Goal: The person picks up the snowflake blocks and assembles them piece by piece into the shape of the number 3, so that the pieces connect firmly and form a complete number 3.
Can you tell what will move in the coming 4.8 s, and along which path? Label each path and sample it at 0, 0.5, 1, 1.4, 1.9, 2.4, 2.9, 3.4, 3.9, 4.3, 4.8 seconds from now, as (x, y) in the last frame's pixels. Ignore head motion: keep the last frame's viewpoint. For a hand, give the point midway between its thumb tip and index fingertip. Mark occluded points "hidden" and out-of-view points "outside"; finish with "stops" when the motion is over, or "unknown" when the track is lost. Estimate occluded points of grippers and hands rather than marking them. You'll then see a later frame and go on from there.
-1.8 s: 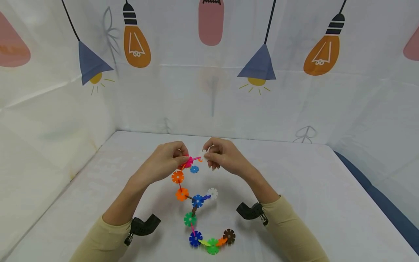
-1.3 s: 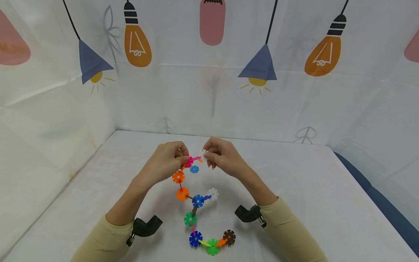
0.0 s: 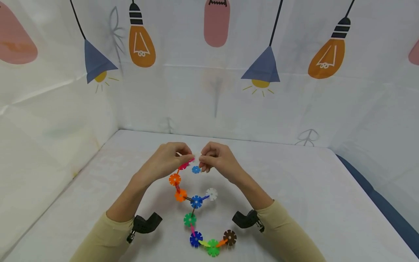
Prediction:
white snowflake block: (197, 156) (193, 157) (190, 157) (189, 158) (190, 159) (190, 159) (189, 159) (187, 160) (189, 161) (191, 160) (194, 160)
light blue snowflake block: (196, 170) (196, 170) (196, 170) (195, 170) (201, 182) (202, 183) (203, 180) (200, 166) (199, 161) stops
left hand: (192, 161) (190, 161) (186, 161) (185, 161) (186, 162) (186, 163) (184, 163) (183, 163) (185, 162) stops
right hand: (200, 159) (199, 163) (200, 173) (199, 180) (199, 186) (201, 187) (204, 184) (202, 171) (201, 168) (201, 167) (204, 166)

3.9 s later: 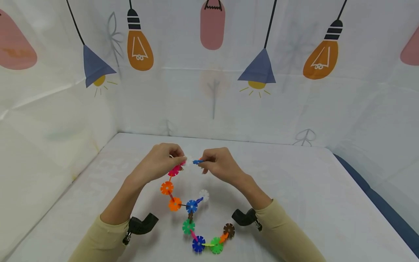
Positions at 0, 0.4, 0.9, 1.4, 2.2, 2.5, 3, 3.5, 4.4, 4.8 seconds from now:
orange snowflake block: (202, 160) (202, 160) (202, 160) (202, 160) (202, 160) (202, 160) (202, 160) (202, 161) (207, 173) (211, 174)
right hand: (199, 168) (200, 168) (202, 167) (201, 169) (195, 165) (199, 162) (204, 166) (206, 168) (207, 176) (211, 179)

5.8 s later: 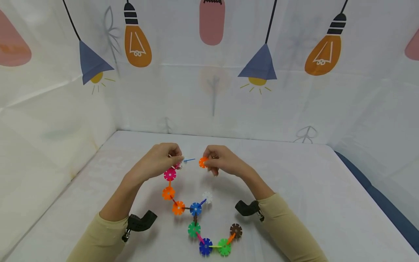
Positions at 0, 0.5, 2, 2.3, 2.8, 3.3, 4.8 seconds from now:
light blue snowflake block: (190, 160) (190, 159) (192, 159) (192, 160) (193, 163) (193, 160) (182, 155)
orange snowflake block: (204, 162) (201, 159) (202, 157) (202, 158) (202, 161) (202, 157) (189, 152)
left hand: (180, 162) (182, 161) (185, 160) (184, 161) (186, 163) (187, 162) (176, 154)
right hand: (204, 164) (201, 160) (201, 157) (201, 159) (201, 163) (206, 155) (198, 208)

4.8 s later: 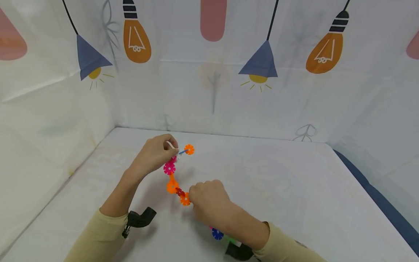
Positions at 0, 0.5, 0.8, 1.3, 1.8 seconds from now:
multicolored snowflake block chain: (195, 203) (211, 179) (216, 171) (216, 167) (222, 165)
white snowflake block: (178, 155) (181, 150) (183, 147) (188, 146) (201, 145)
light blue snowflake block: (182, 152) (182, 149) (185, 152) (188, 153) (199, 150)
orange snowflake block: (189, 149) (190, 153) (190, 156) (186, 160) (196, 156)
left hand: (176, 151) (178, 146) (181, 146) (188, 146) (200, 146)
right hand: (198, 206) (211, 189) (214, 177) (219, 167) (223, 166)

